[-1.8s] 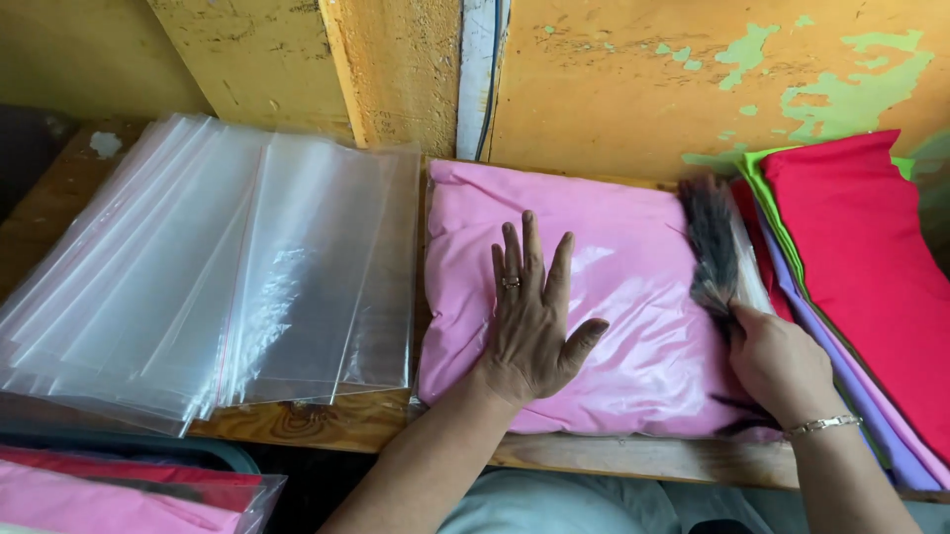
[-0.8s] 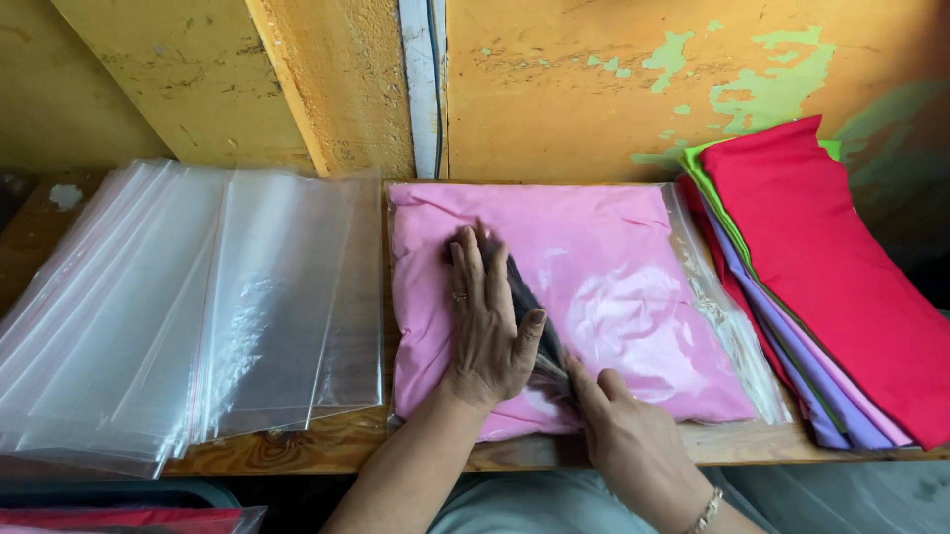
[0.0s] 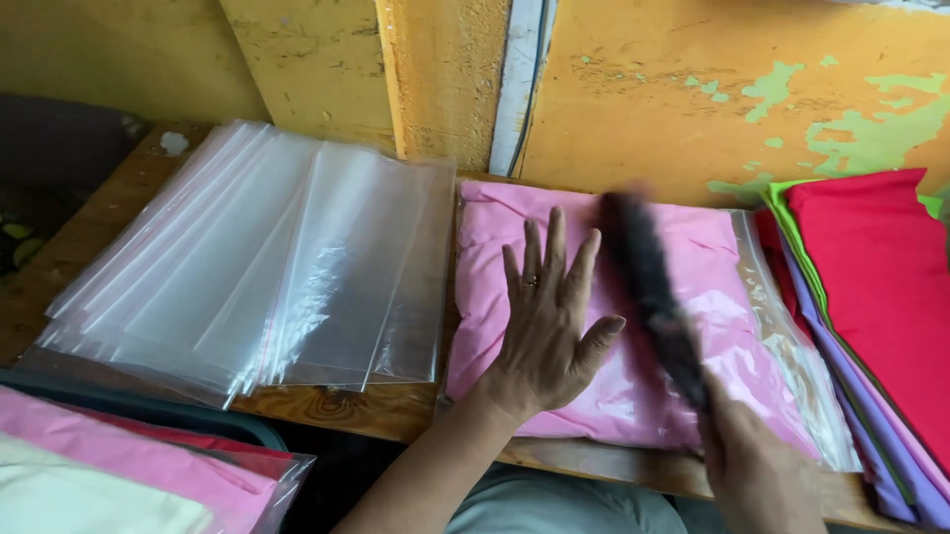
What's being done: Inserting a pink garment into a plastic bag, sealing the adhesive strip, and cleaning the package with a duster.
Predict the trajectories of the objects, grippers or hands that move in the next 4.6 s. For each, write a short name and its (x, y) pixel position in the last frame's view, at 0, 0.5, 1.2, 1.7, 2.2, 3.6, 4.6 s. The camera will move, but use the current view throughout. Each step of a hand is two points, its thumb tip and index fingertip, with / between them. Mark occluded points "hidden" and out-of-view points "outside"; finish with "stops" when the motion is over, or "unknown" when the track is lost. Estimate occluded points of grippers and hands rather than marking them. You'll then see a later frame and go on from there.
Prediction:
dark feather duster: (658, 304) (489, 301) (479, 323) (611, 449) (781, 357) (615, 267) (749, 277)
pink garment in clear plastic bag: (623, 319) (614, 312) (629, 320) (640, 312) (607, 315) (577, 306) (591, 316)
left hand: (624, 324)/(601, 240) (607, 360)/(565, 252) (575, 352)/(525, 243) (613, 347)/(579, 251) (616, 383)/(587, 295) (599, 375)/(579, 308) (596, 369)/(576, 295)
right hand: (706, 424)/(716, 365) (633, 378)/(614, 347) (631, 426)/(608, 379) (707, 531)/(697, 452) (814, 479)/(827, 430) (713, 390)/(711, 317) (785, 338)/(766, 305)

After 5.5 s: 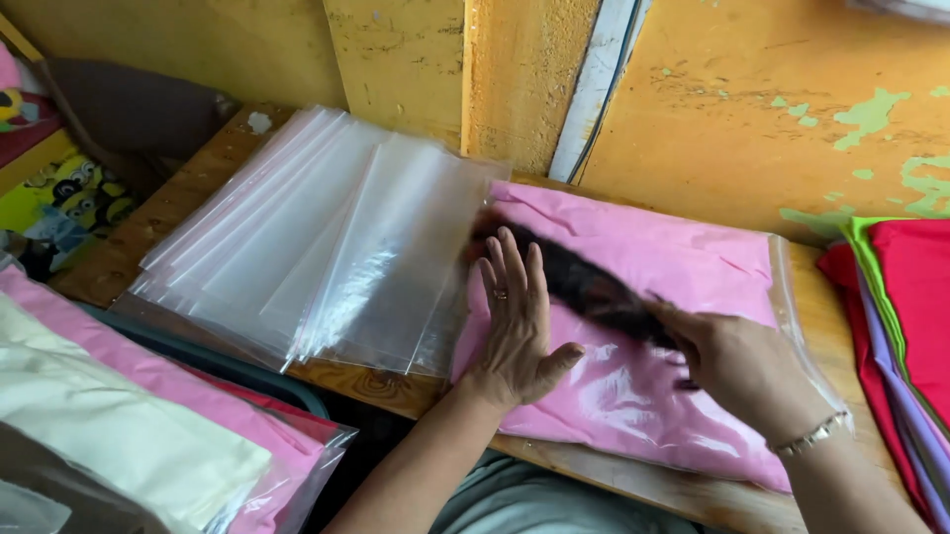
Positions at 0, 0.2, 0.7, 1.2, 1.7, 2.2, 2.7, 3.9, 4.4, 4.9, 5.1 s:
dark feather duster: (582, 286) (612, 268) (781, 360) (676, 326) (558, 318) (783, 295) (851, 360) (851, 390) (761, 294) (631, 355) (831, 366)
left hand: (578, 360)/(533, 249) (566, 356)/(527, 246) (615, 353)/(590, 279) (624, 375)/(587, 314) (624, 378)/(590, 349) (633, 380)/(608, 303) (632, 380)/(605, 302) (634, 381)/(602, 302) (633, 379)/(599, 303) (596, 394)/(580, 366) (636, 383)/(601, 303)
right hand: (679, 357)/(637, 307) (672, 359)/(655, 320) (835, 508)/(830, 444) (760, 460)/(744, 389) (678, 425)/(658, 344) (824, 429)/(821, 382) (885, 468)/(874, 423) (873, 517)/(878, 451) (812, 407)/(787, 351) (734, 516)/(714, 427) (871, 501)/(860, 446)

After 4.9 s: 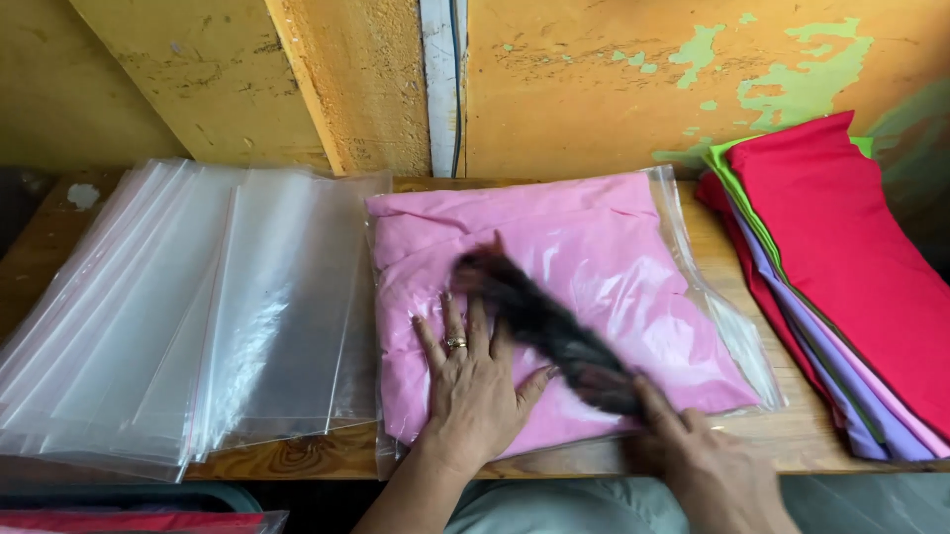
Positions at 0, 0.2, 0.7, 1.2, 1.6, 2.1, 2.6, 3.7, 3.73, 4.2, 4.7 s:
dark feather duster: (552, 331) (724, 286) (647, 316) (495, 351) (637, 222) (660, 233) (632, 260) (558, 315) (590, 292) (536, 332) (770, 305)
pink garment in clear plastic bag: (549, 309) (542, 310) (541, 307) (554, 310) (551, 314) (556, 325) (550, 333) (605, 336) (602, 339) (603, 334) (604, 348)
left hand: (524, 385)/(504, 360) (555, 364)/(502, 295) (552, 366)/(503, 296) (521, 376)/(511, 368) (552, 367)/(506, 296) (509, 347)/(483, 290) (496, 355)/(457, 302) (545, 379)/(527, 364) (554, 374)/(536, 336) (553, 377)/(537, 343) (522, 352)/(496, 296)
right hand: (677, 453)/(640, 377) (782, 398)/(764, 351) (733, 460)/(711, 388) (651, 449)/(615, 362) (706, 296)/(693, 265) (712, 301)/(732, 319) (684, 343)/(696, 354) (663, 430)/(625, 355) (676, 412)/(643, 342) (653, 434)/(638, 348) (790, 370)/(782, 378)

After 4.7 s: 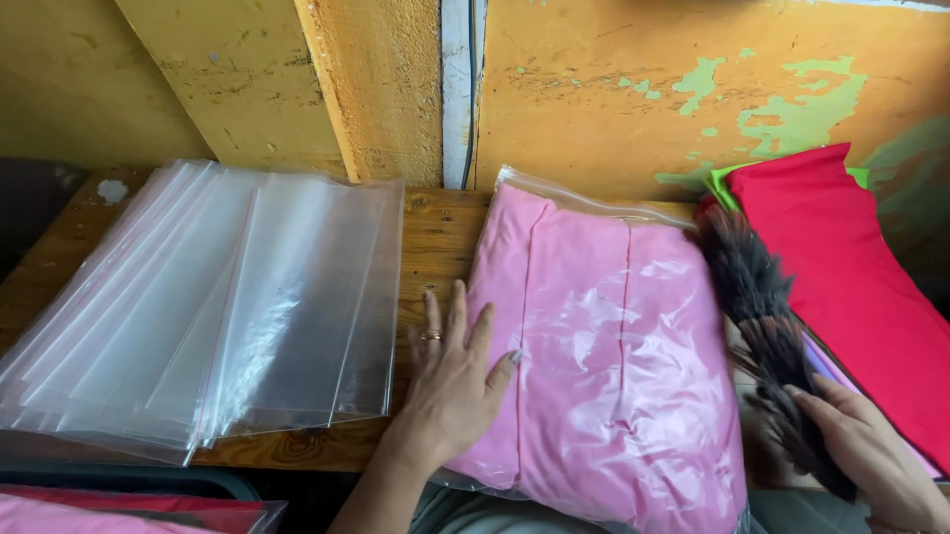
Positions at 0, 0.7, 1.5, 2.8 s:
dark feather duster: (764, 326) (604, 233) (532, 361) (478, 290)
pink garment in clear plastic bag: (601, 356) (557, 330) (569, 311) (580, 308)
left hand: (522, 355)/(500, 302) (544, 374)/(492, 313) (608, 407)/(568, 323) (614, 419)/(535, 323)
right hand: (782, 390)/(775, 399) (659, 334)/(670, 329) (651, 464)/(643, 390) (583, 341)/(549, 295)

